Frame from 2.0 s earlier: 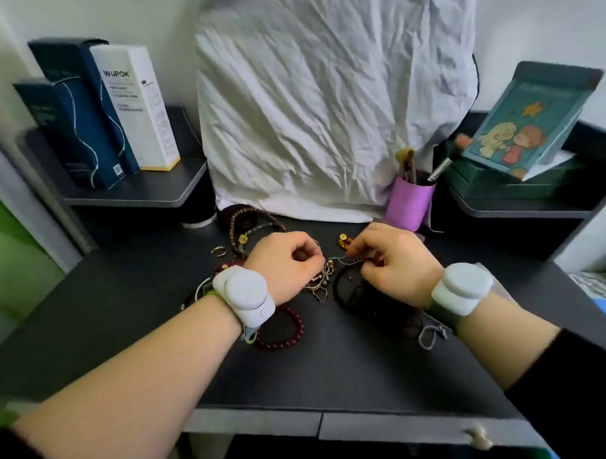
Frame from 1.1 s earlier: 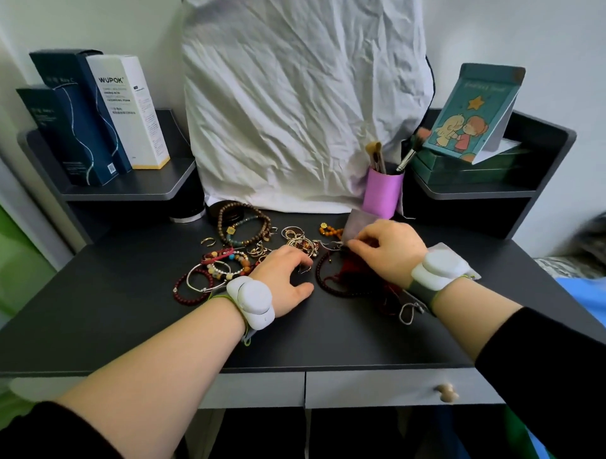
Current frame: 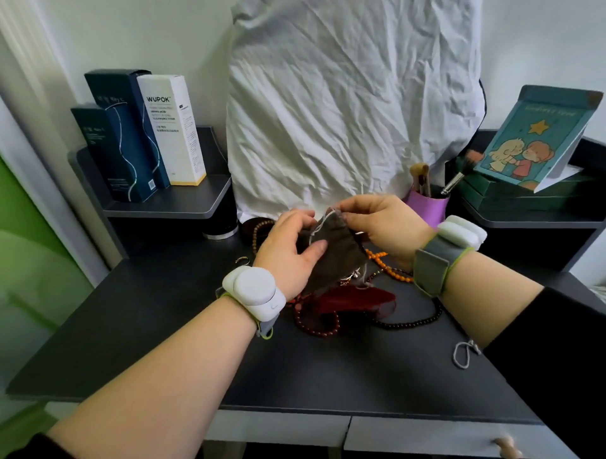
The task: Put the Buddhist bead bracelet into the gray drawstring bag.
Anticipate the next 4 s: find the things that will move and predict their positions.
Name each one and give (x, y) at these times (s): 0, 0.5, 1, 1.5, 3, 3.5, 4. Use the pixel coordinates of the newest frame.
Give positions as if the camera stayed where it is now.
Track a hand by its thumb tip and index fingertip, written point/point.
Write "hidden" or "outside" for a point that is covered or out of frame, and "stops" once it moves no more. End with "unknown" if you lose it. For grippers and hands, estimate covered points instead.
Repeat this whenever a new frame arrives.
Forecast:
dark gray drawstring bag: (333, 254) (242, 277) (209, 297) (215, 297) (190, 291) stops
brown Buddhist bead bracelet: (261, 233) (261, 233) (261, 233) (261, 233) (305, 214) (304, 222) (295, 229)
red velvet pouch: (354, 300) (370, 318) stops
left hand: (324, 241)/(319, 221) (238, 247)/(242, 250) (202, 266)/(217, 267) (201, 270)/(224, 263) (295, 204)/(310, 211) (283, 200)/(292, 191) (281, 208)/(291, 200)
right hand: (337, 218)/(328, 213) (306, 311)/(294, 294) (277, 283)/(266, 278) (303, 294)/(300, 291) (319, 212)/(316, 209) (320, 235)/(315, 229) (314, 244)/(307, 235)

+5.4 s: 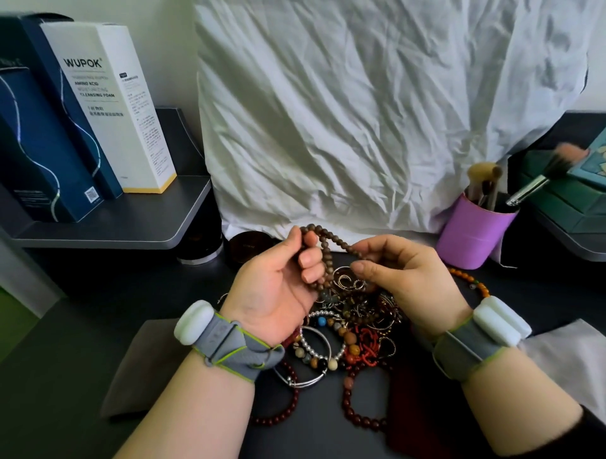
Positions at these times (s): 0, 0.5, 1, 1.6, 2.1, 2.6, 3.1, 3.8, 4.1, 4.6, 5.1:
brown Buddhist bead bracelet: (325, 250) (299, 250) (314, 261) (337, 268) (323, 260) (310, 261) (304, 260) (304, 264) (309, 268) (330, 258) (334, 256)
left hand: (301, 229)/(314, 240) (269, 226)/(282, 217) (304, 248)/(326, 234) (353, 288)/(364, 258) (313, 243)/(328, 249) (299, 238)/(305, 248) (293, 236)/(295, 246) (291, 236)/(295, 252) (291, 232)/(297, 250) (337, 251)/(340, 257) (344, 266)/(350, 262)
right hand: (348, 267)/(351, 253) (348, 268)/(347, 257) (330, 299)/(315, 284) (339, 272)/(353, 256) (360, 266)/(364, 256) (362, 278)/(338, 280) (362, 283)/(334, 281) (346, 292)/(369, 316) (349, 259)/(348, 284) (344, 266)/(335, 252) (335, 273)/(350, 250)

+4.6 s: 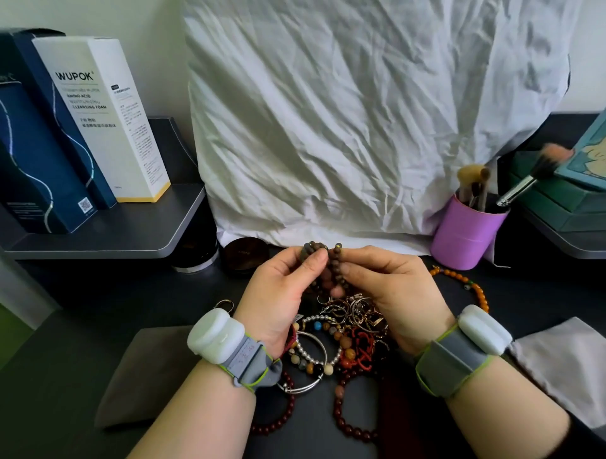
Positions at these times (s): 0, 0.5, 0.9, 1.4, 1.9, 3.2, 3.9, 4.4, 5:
dark gray drawstring bag: (144, 373) (144, 373) (144, 373) (144, 373) (144, 373) (201, 368) (203, 367) (208, 377) (196, 388)
brown Buddhist bead bracelet: (324, 262) (328, 260) (332, 261) (330, 271) (331, 273) (220, 353) (228, 350) (227, 358) (210, 359)
left hand: (330, 255)/(334, 261) (338, 270)/(344, 266) (332, 270)/(340, 260) (323, 268)/(327, 259) (324, 276)/(322, 267) (186, 361)/(186, 342) (192, 345)/(192, 349) (204, 347)/(200, 352) (194, 333)/(197, 333)
right hand: (338, 270)/(329, 256) (329, 278)/(344, 254) (332, 274)/(339, 252) (337, 277)/(338, 260) (340, 277)/(335, 256) (229, 353)/(222, 332) (225, 337)/(226, 324) (211, 338)/(210, 341) (221, 379)/(186, 349)

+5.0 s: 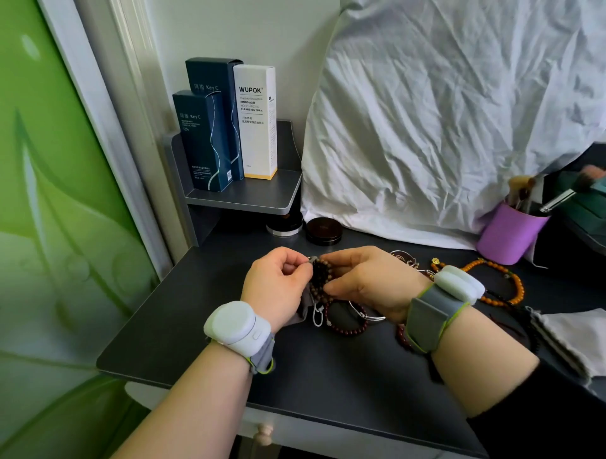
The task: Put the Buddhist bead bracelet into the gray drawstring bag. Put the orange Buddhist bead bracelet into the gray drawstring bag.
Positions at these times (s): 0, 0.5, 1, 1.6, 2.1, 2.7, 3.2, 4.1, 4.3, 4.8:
dark gray drawstring bag: (301, 303) (304, 297) (304, 292) (298, 286) (330, 295) (295, 287) stops
brown Buddhist bead bracelet: (321, 278) (323, 272) (318, 257) hidden hidden hidden hidden hidden hidden hidden
orange Buddhist bead bracelet: (487, 282) (487, 282) (487, 282) (487, 282) (487, 282) (487, 282) (434, 272) (423, 277) (412, 268) (399, 265)
left hand: (308, 263)/(310, 263) (311, 256)/(314, 256) (306, 251)/(309, 250) (297, 246)/(300, 245) (329, 271)/(330, 273) (360, 278)/(361, 273) (422, 259)/(424, 253) (439, 237)/(450, 245) (426, 224)/(438, 231) (401, 214)/(412, 210)
right hand: (327, 292)/(306, 269) (315, 274)/(315, 269) (315, 270)/(315, 246) (328, 263)/(328, 258) (380, 300)/(372, 293) (415, 279)/(410, 275) (457, 274)/(439, 264) (449, 232)/(447, 223) (442, 239)/(440, 236) (433, 264)/(427, 245)

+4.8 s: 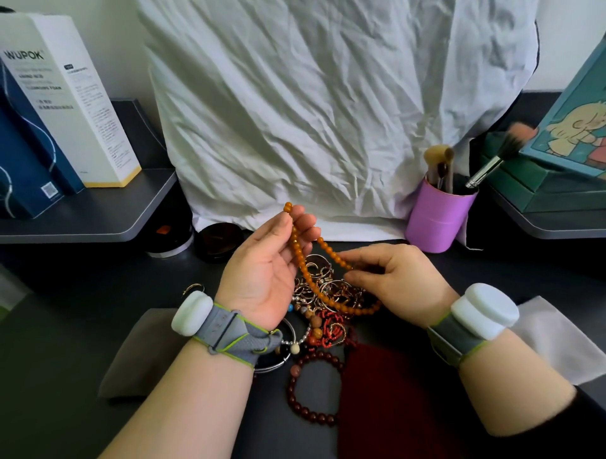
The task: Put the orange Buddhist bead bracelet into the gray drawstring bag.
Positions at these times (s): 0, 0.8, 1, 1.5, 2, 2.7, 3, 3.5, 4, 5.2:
orange Buddhist bead bracelet: (324, 267) (344, 287) (342, 284) (335, 274) (315, 259) (314, 251) (328, 248) (338, 247) (329, 257) (301, 331)
left hand: (290, 218)/(304, 211) (335, 249)/(349, 253) (331, 260)/(348, 269) (320, 236)/(328, 254) (286, 226)/(298, 236) (287, 227)/(293, 234) (312, 230)/(325, 237) (345, 254)/(346, 248) (333, 255)/(339, 259) (279, 290)/(286, 286)
right hand: (343, 275)/(329, 254) (341, 266)/(337, 255) (353, 251)/(350, 242) (361, 266)/(348, 265) (358, 285)/(335, 297) (349, 248)/(351, 257) (354, 233)/(338, 234) (340, 251)/(332, 232) (326, 263)/(334, 241) (314, 302)/(308, 288)

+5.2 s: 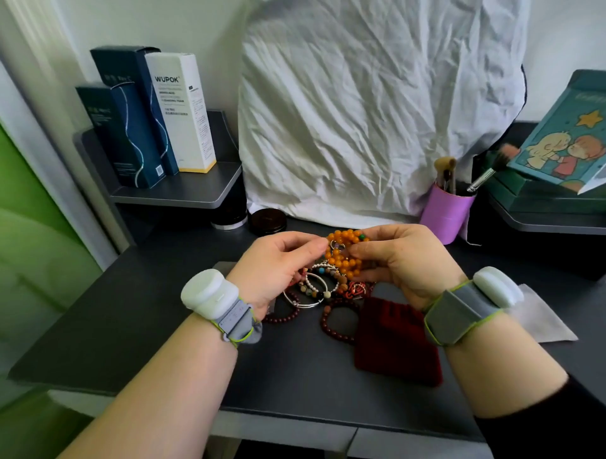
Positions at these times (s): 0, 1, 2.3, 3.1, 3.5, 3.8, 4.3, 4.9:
dark gray drawstring bag: (225, 269) (256, 286) (222, 285) (215, 278) (222, 287) (228, 282) (227, 272) (244, 298)
orange Buddhist bead bracelet: (346, 252) (299, 266) (254, 271) (249, 262) hidden hidden hidden hidden
left hand: (325, 242)/(329, 241) (258, 270)/(258, 277) (232, 250)/(232, 251) (220, 239)/(224, 239) (232, 242)/(237, 243) (230, 241)/(234, 242) (226, 236)/(226, 238) (268, 266)/(263, 264)
right hand: (348, 253)/(344, 245) (300, 264)/(296, 255) (251, 265)/(246, 256) (257, 274)/(258, 257) (245, 258)/(241, 255) (247, 261)/(252, 259) (249, 244)/(246, 238) (303, 258)/(295, 250)

